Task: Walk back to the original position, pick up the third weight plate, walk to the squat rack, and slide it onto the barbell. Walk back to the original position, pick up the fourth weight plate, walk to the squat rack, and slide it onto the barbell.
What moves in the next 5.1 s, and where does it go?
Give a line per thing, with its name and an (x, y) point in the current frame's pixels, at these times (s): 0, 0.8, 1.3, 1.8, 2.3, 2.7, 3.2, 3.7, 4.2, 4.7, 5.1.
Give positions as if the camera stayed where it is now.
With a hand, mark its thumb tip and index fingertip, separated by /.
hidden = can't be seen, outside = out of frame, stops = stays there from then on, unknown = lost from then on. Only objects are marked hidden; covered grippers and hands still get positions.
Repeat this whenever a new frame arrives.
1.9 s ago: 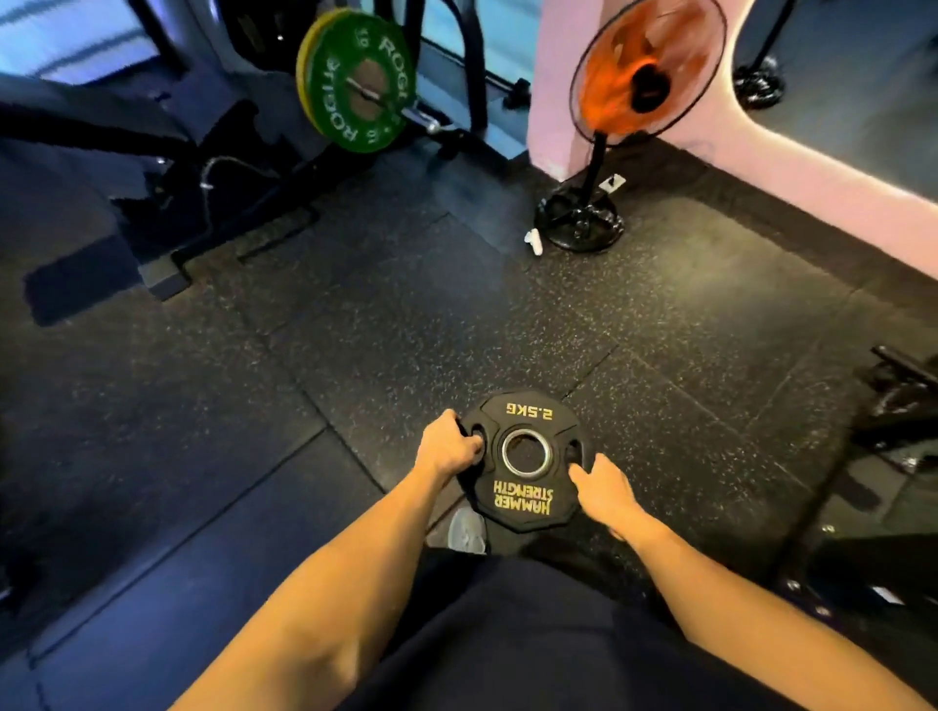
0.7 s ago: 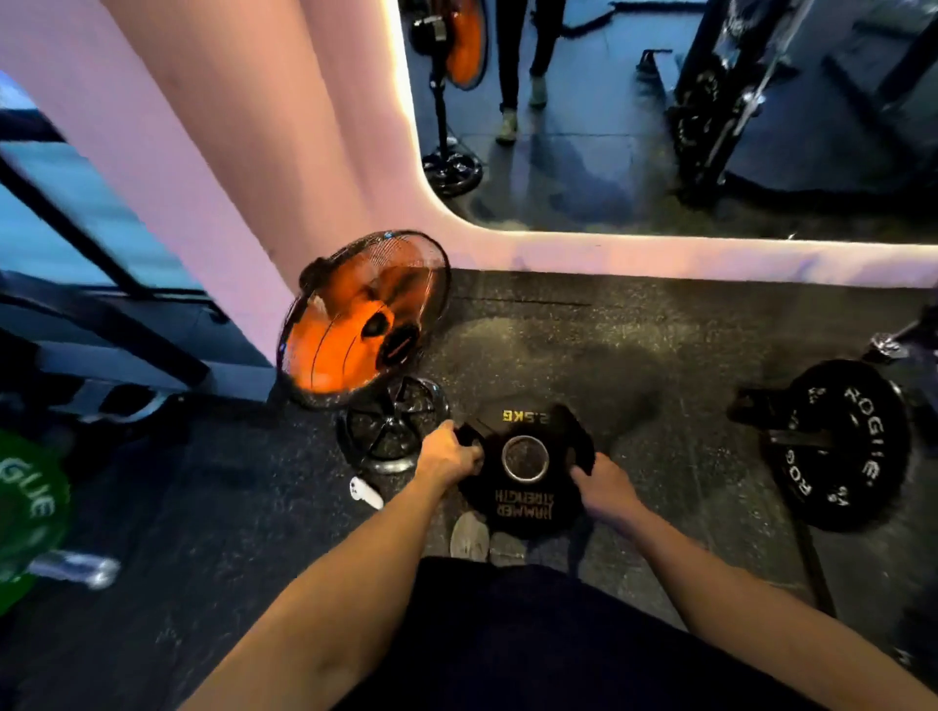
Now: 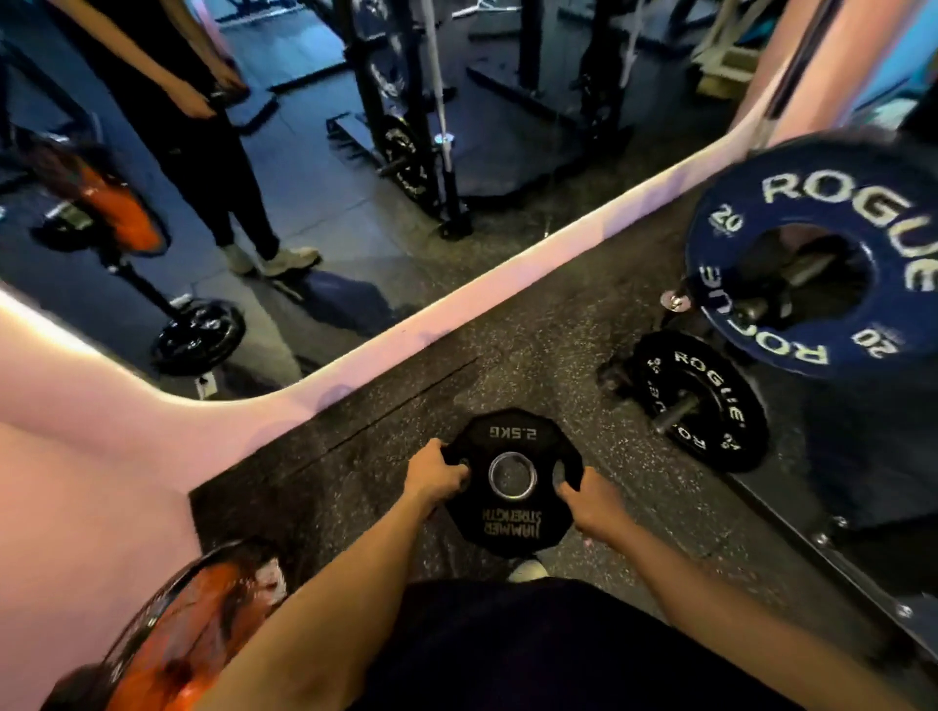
black 2.5 kg weight plate: (511, 478) (765, 266) outside hidden hidden hidden hidden hidden hidden hidden hidden
left hand: (468, 468)/(453, 459) (727, 177)/(729, 166) outside unknown
right hand: (563, 479)/(573, 482) (842, 263)/(863, 283) unknown

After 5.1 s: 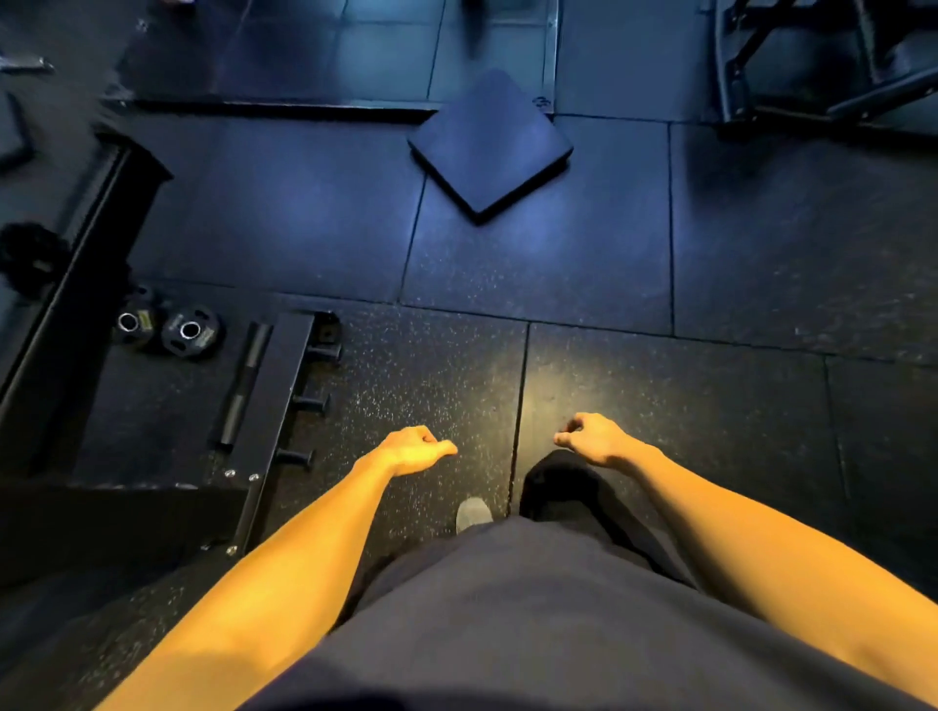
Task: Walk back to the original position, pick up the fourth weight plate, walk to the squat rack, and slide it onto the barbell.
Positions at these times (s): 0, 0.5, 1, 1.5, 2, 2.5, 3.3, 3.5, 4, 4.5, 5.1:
black 2.5 kg weight plate: (130, 323) (130, 323) (130, 323) (130, 323) (130, 323) (130, 323) (129, 322) (136, 326) (77, 260) outside (52, 89)
left hand: (457, 445)/(439, 451) (463, 229)/(452, 241) (366, 121)/(360, 152) (238, 44)/(243, 76) (127, 65)/(147, 92) (16, 169)/(37, 181) (130, 338)/(129, 351) (136, 345)/(136, 354) (85, 271)/(87, 286) outside (89, 72)/(101, 85)
right hand: (554, 439)/(564, 440) (548, 199)/(557, 207) (436, 82)/(447, 92) (305, 13)/(315, 23) (143, 4)/(154, 15) outside/(16, 108) (123, 303)/(130, 301) (128, 308)/(133, 306) (59, 245)/(64, 247) outside (16, 94)/(21, 119)

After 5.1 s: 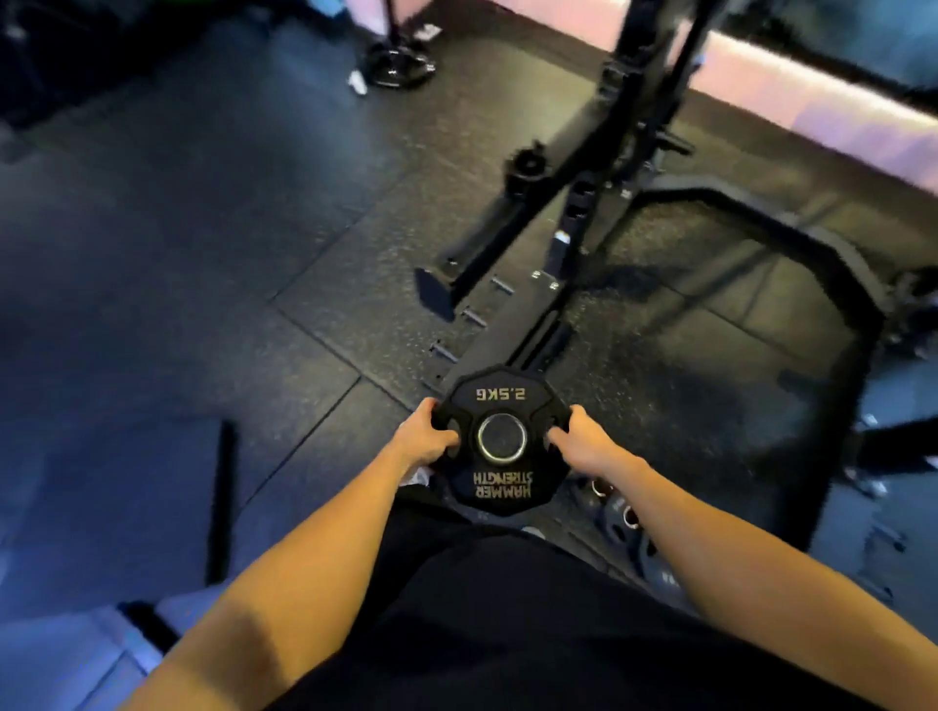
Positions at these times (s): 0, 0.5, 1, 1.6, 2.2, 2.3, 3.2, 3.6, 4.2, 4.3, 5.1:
black 2.5 kg weight plate: (501, 438) (269, 383) (246, 244) (276, 85) outside outside outside outside outside outside outside
left hand: (445, 442)/(439, 421) (214, 387)/(216, 373) (200, 230)/(203, 228) (242, 69)/(245, 70) outside outside outside outside outside outside outside
right hand: (540, 424)/(554, 417) (306, 363)/(321, 362) (282, 226)/(296, 231) (303, 77)/(311, 86) outside outside outside outside outside outside outside

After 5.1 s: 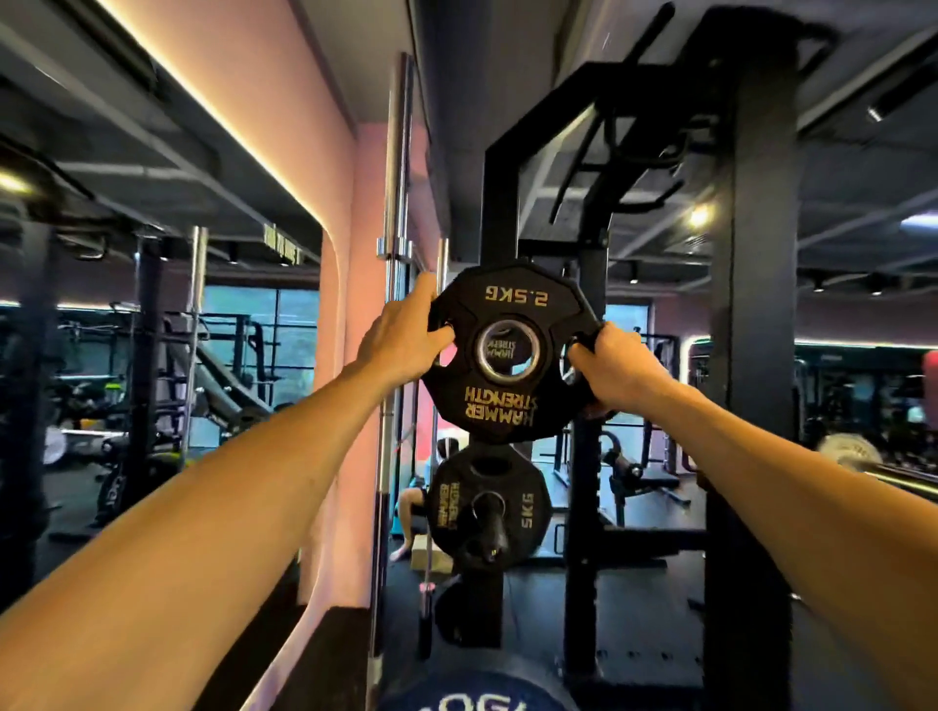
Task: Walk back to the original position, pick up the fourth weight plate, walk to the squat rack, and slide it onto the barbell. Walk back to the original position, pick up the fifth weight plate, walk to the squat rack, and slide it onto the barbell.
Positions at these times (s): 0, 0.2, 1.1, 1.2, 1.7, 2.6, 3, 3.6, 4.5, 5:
black 2.5 kg weight plate: (509, 352) (507, 309) (498, 317) (499, 316) (499, 318) hidden hidden hidden hidden hidden
left hand: (450, 326)/(437, 305) (454, 287)/(443, 268) (464, 302)/(453, 289) (463, 303)/(453, 287) (555, 451)/(534, 448) outside unknown
right hand: (570, 347)/(588, 357) (565, 303)/(587, 315) (540, 311)/(555, 304) (538, 310)/(556, 302) (593, 428)/(610, 432) unknown

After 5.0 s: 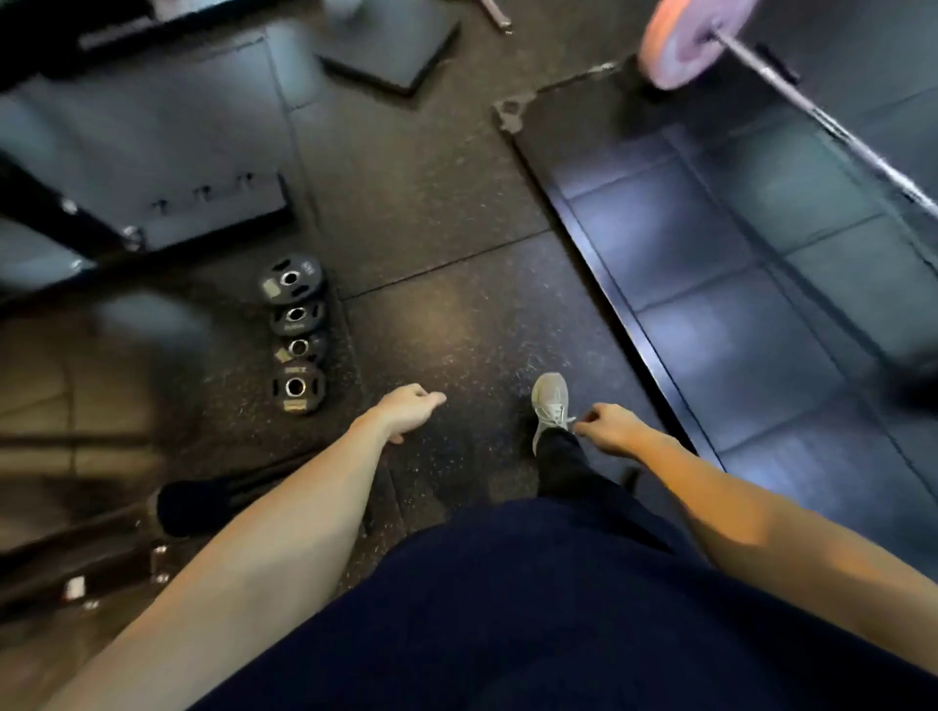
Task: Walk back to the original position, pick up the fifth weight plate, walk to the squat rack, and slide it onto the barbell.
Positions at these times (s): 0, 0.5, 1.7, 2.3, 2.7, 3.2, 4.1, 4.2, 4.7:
black 2.5 kg weight plate: (296, 387) (296, 387) (296, 387) (297, 388) (285, 366) (209, 298) (299, 278) (335, 298) (450, 470)
left hand: (445, 392)/(433, 403) (357, 323)/(363, 347) (287, 375)/(295, 382) (304, 399)/(315, 404) (295, 378)/(293, 385) (220, 317)/(218, 329) (335, 276)/(347, 286) (368, 294)/(383, 305) (492, 480)/(506, 486)
right hand: (571, 426)/(582, 429) (445, 234)/(454, 239) (276, 320)/(284, 319) (288, 370)/(294, 363) (285, 346)/(290, 344) (189, 271)/(212, 273) (243, 279)/(259, 291) (278, 301)/(292, 309) (390, 487)/(398, 470)

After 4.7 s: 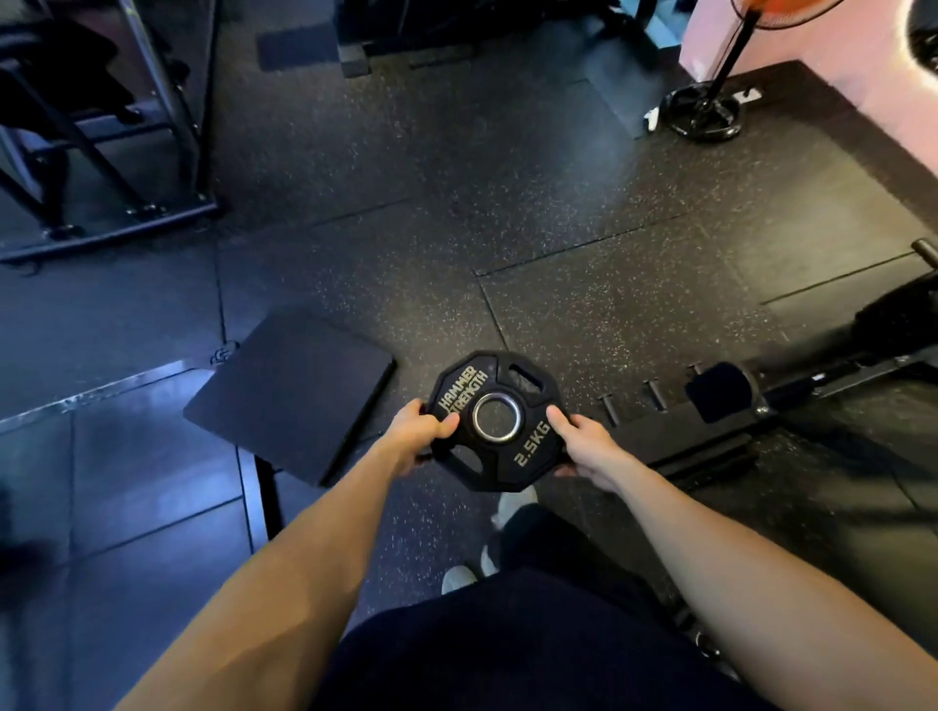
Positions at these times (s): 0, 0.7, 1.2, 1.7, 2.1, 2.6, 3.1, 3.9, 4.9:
black 2.5 kg weight plate: (495, 418) (515, 176) (564, 82) (654, 15) outside outside outside outside outside
left hand: (458, 408)/(446, 403) (487, 168)/(481, 168) (548, 55)/(542, 56) outside outside outside outside outside outside
right hand: (547, 400)/(543, 420) (552, 165)/(547, 186) (595, 74)/(587, 102) (681, 7)/(684, 43) outside outside outside outside outside

